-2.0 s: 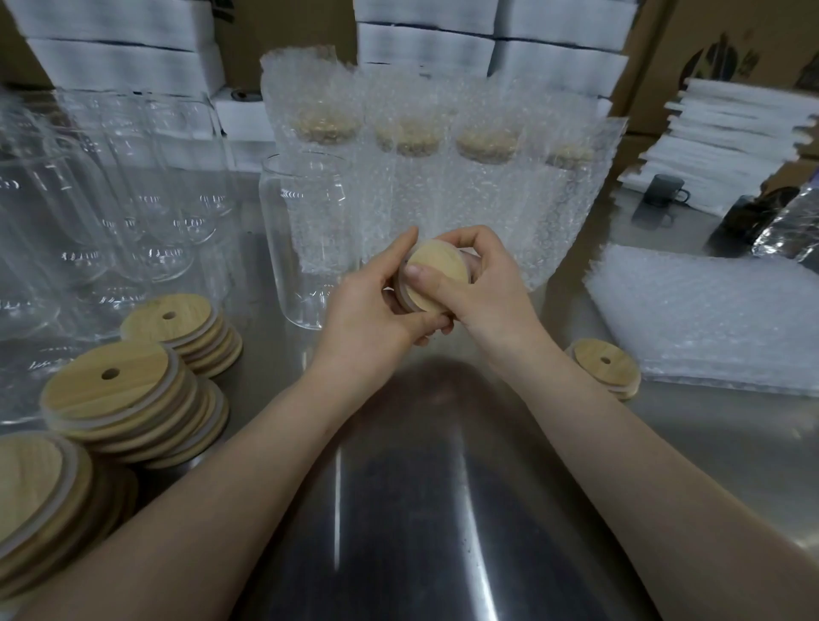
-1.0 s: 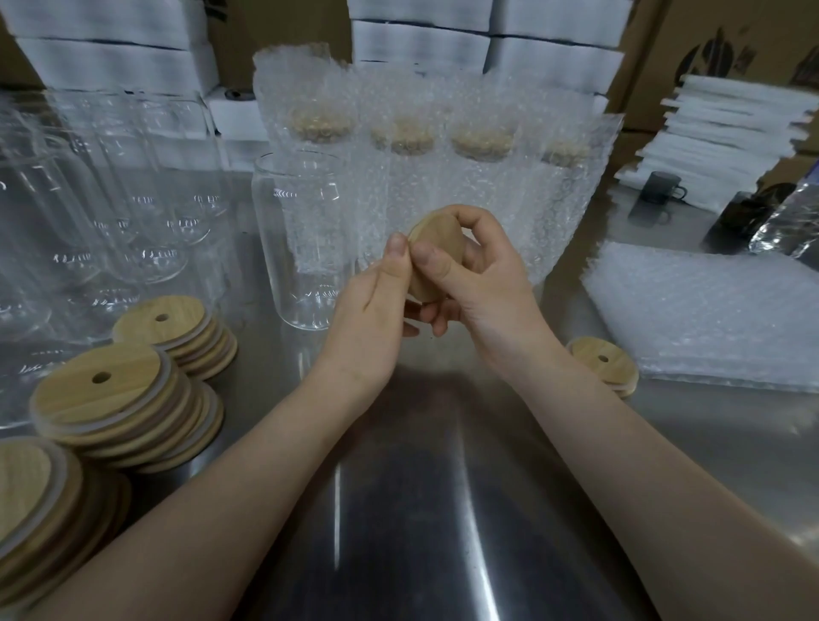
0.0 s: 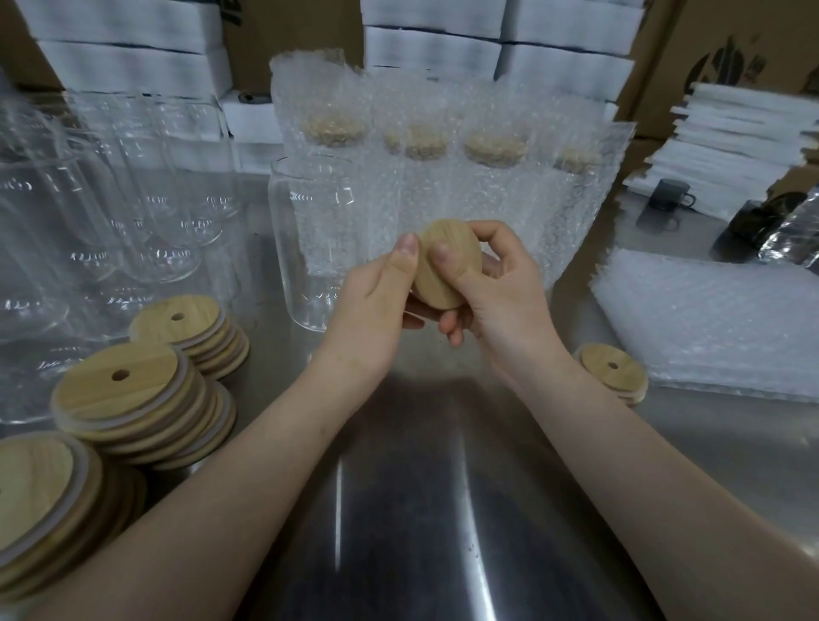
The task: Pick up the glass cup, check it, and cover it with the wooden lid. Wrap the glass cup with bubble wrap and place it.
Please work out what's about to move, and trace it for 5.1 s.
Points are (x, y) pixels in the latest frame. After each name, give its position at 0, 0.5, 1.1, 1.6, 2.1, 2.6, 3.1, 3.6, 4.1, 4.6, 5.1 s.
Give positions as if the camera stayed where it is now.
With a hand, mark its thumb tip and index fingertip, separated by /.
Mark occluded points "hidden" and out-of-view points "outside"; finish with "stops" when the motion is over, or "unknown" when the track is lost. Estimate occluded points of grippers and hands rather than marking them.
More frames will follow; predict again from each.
round wooden lid: (448, 262) (460, 247) (490, 248) (480, 233) (473, 231) (464, 234) (409, 183) (299, 163) (291, 160) stops
clear glass cup: (316, 243) (316, 243) (347, 232) (394, 254) (391, 260) (389, 263) (366, 242) (302, 240) stops
bubble wrap bag: (714, 314) (714, 314) (714, 314) (714, 314) (714, 314) (714, 314) (714, 314) (736, 316) (714, 300) (545, 266) (485, 319)
left hand: (404, 235)/(451, 288) (352, 223)/(273, 165) (392, 264)/(310, 196) (404, 304)/(387, 203) (405, 305)/(390, 204) (397, 305)/(391, 207) (414, 265)/(328, 187) (356, 238)/(256, 203) (353, 235)/(224, 182) (439, 254)/(436, 221) (422, 309)/(424, 290)
right hand: (432, 245)/(446, 242) (481, 233)/(456, 221) (495, 203)/(470, 205) (452, 222)/(466, 186) (445, 228)/(449, 190) (446, 229)/(448, 190) (600, 223)/(588, 198) (644, 286)/(646, 262) (689, 227)/(693, 196) (571, 212)/(572, 180) (453, 252)/(463, 208)

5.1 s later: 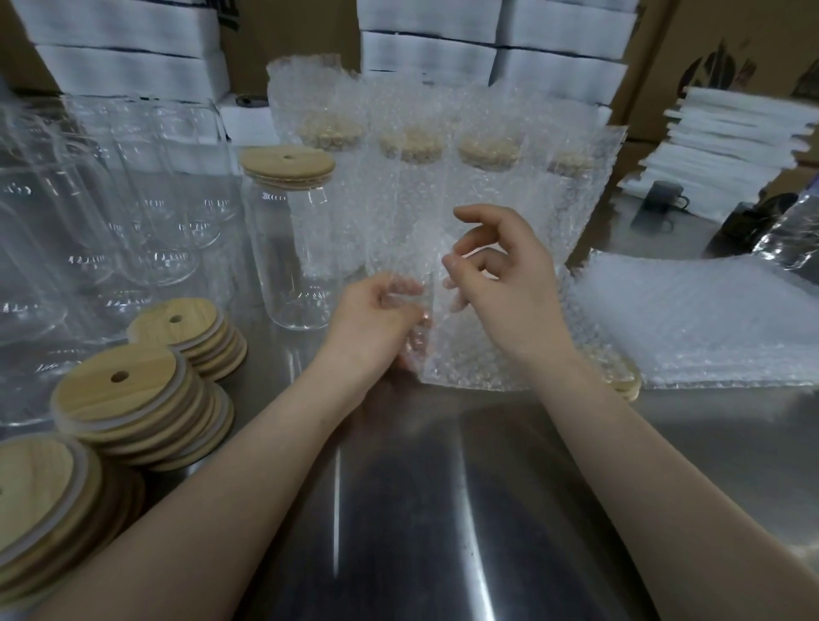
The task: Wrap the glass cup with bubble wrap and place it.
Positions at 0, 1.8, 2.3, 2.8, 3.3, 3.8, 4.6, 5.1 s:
round wooden lid: (288, 164) (289, 165) (426, 98) (508, 100) (498, 81) (506, 91) (547, 113) (547, 99)
clear glass cup: (296, 247) (295, 248) (354, 178) (431, 190) (446, 186) (467, 195) (470, 206) (468, 202)
bubble wrap bag: (480, 320) hidden (471, 330) (469, 323) (476, 319) (469, 322) (448, 335) (448, 346)
right hand: (448, 254)/(458, 211) (278, 239)/(313, 157) (382, 173)/(449, 129) (469, 163)/(525, 128) (451, 169)/(533, 93) (471, 176)/(550, 95) (498, 152)/(576, 127) (494, 146)/(578, 114)

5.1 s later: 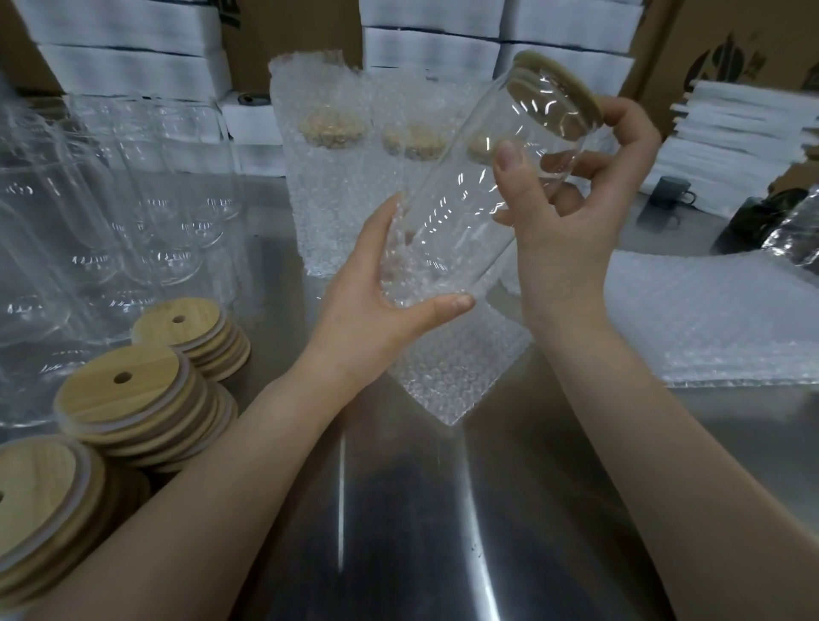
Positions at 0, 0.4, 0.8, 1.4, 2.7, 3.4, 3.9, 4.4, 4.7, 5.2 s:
round wooden lid: (554, 92) (450, 117) (305, 114) (317, 131) (380, 136) (358, 117) (394, 135) (500, 157) (505, 155) (489, 152)
clear glass cup: (473, 198) (428, 231) (345, 215) (348, 227) (389, 234) (375, 229) (408, 241) (463, 250) (466, 250) (457, 253)
bubble wrap bag: (454, 346) (440, 359) (432, 344) (427, 362) (441, 378) (431, 378) (447, 389) (449, 386) (440, 360) (427, 324)
left hand: (474, 299)/(408, 191) (460, 282)/(401, 190) (371, 212)/(363, 214) (378, 217)/(345, 224) (404, 240)/(394, 240) (376, 214)/(404, 218) (405, 225)/(426, 228) (439, 264)/(402, 229) (465, 300)/(440, 276) (453, 273)/(393, 217)
right hand: (500, 142)/(586, 108) (425, 189)/(501, 112) (412, 262)/(412, 249) (418, 271)/(424, 269) (449, 261)/(460, 253) (436, 267)/(441, 264) (468, 193)/(469, 161) (477, 184)/(518, 154) (475, 183)/(522, 151) (466, 183)/(510, 145)

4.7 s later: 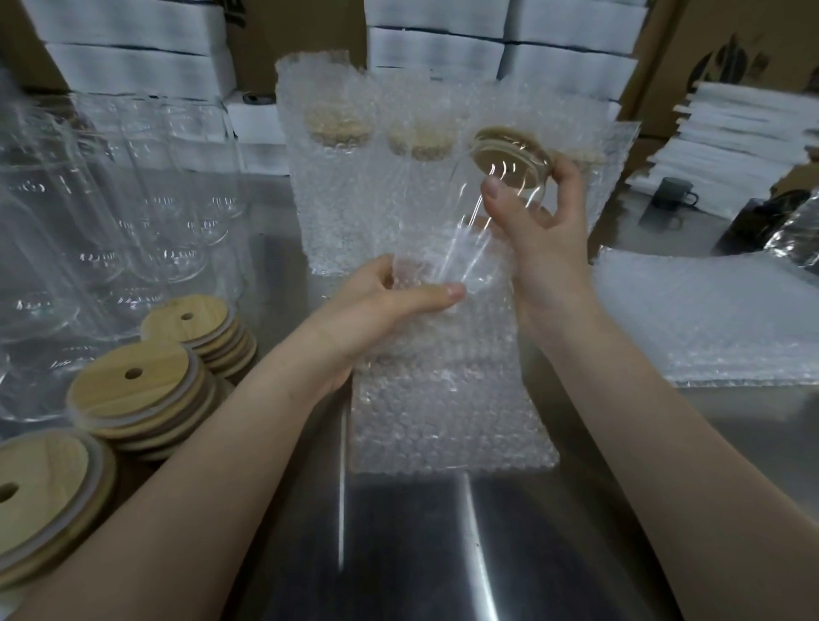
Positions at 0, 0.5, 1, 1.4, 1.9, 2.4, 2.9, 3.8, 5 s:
round wooden lid: (511, 155) (496, 152) (497, 140) (455, 160) (432, 182) (438, 191) (435, 191) (432, 207) (421, 194)
clear glass cup: (471, 250) (463, 252) (462, 248) (440, 257) (425, 274) (427, 282) (428, 284) (424, 293) (422, 286)
bubble wrap bag: (445, 359) (432, 322) (446, 305) (434, 282) (425, 289) (427, 292) (431, 271) (421, 261) (422, 276)
left hand: (471, 299)/(445, 275) (460, 272)/(398, 217) (470, 279)/(439, 259) (446, 273)/(431, 245) (438, 285)/(410, 232) (433, 272)/(415, 219) (443, 247)/(415, 203) (388, 137)/(373, 135) (359, 218)/(374, 194)
right hand: (481, 183)/(527, 151) (472, 183)/(516, 146) (468, 183)/(518, 142) (436, 205)/(467, 158) (432, 205)/(444, 175) (499, 245)/(482, 185) (497, 181)/(515, 176) (482, 171)/(490, 174) (489, 206)/(483, 195)

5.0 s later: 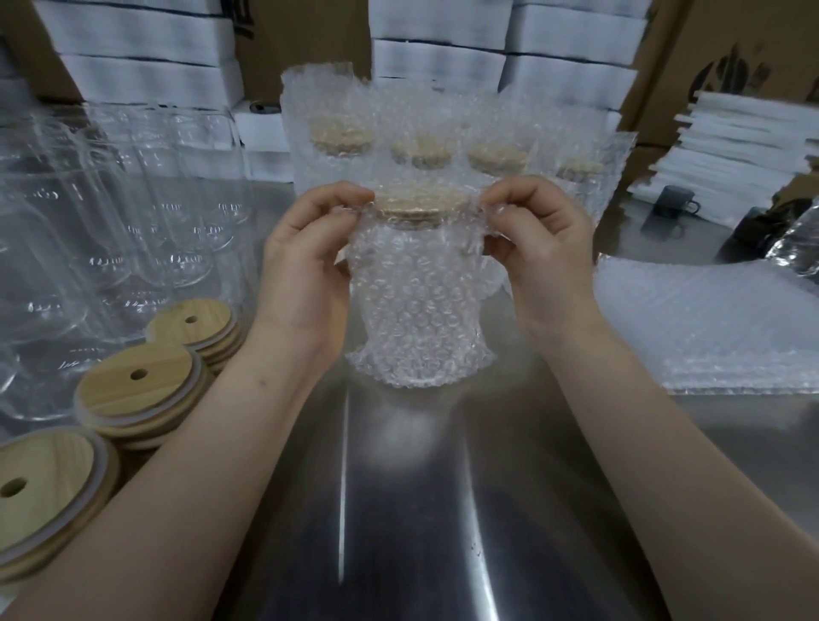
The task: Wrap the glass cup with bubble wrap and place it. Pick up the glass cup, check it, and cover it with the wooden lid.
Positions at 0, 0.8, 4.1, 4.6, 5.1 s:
round wooden lid: (420, 202) (407, 195) hidden (275, 102) (275, 102)
clear glass cup: (420, 292) (415, 291) hidden (275, 164) (275, 164)
bubble wrap bag: (420, 282) (415, 280) hidden (270, 137) (270, 137)
clear glass cup: (196, 183) (196, 183) (196, 183) (196, 183) (252, 140)
left hand: (360, 225)/(373, 203) (426, 243)/(402, 213) unknown
right hand: (486, 214)/(479, 204) (418, 228)/(422, 197) unknown

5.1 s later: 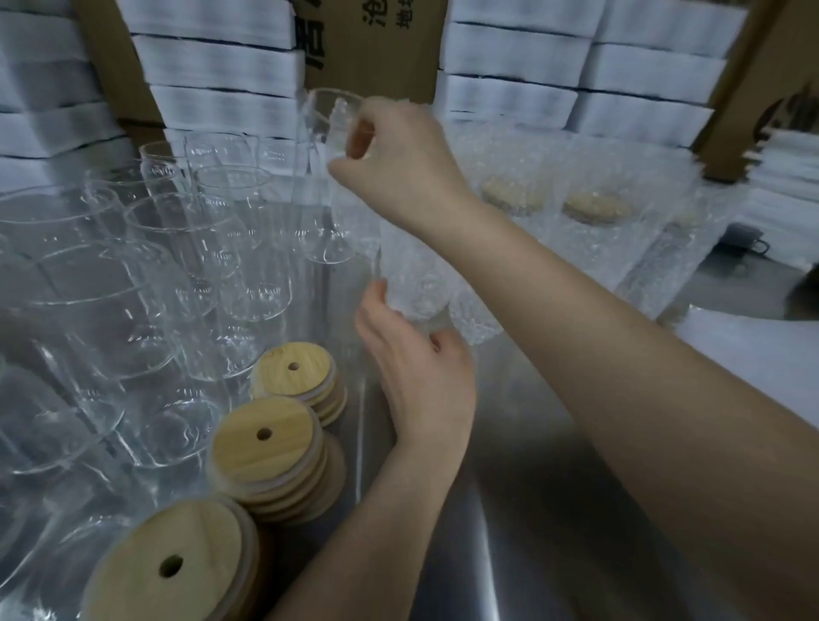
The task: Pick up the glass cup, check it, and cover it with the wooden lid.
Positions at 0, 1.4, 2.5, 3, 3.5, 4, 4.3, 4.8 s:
clear glass cup: (338, 177) (514, 300) (517, 326) (510, 333) (516, 332) (509, 336) stops
left hand: (435, 329)/(377, 267) (533, 317)/(511, 279) (615, 343)/(530, 292) (587, 343)/(534, 309) (605, 350)/(524, 274) (582, 349)/(528, 279) (563, 346)/(531, 285) (552, 333)/(549, 290)
right hand: (344, 155)/(352, 153) (545, 306)/(554, 275) (621, 291)/(569, 280) (615, 281)/(529, 287) (621, 286)/(556, 287) (617, 282)/(554, 284) (623, 281)/(553, 287) (609, 287)/(555, 300)

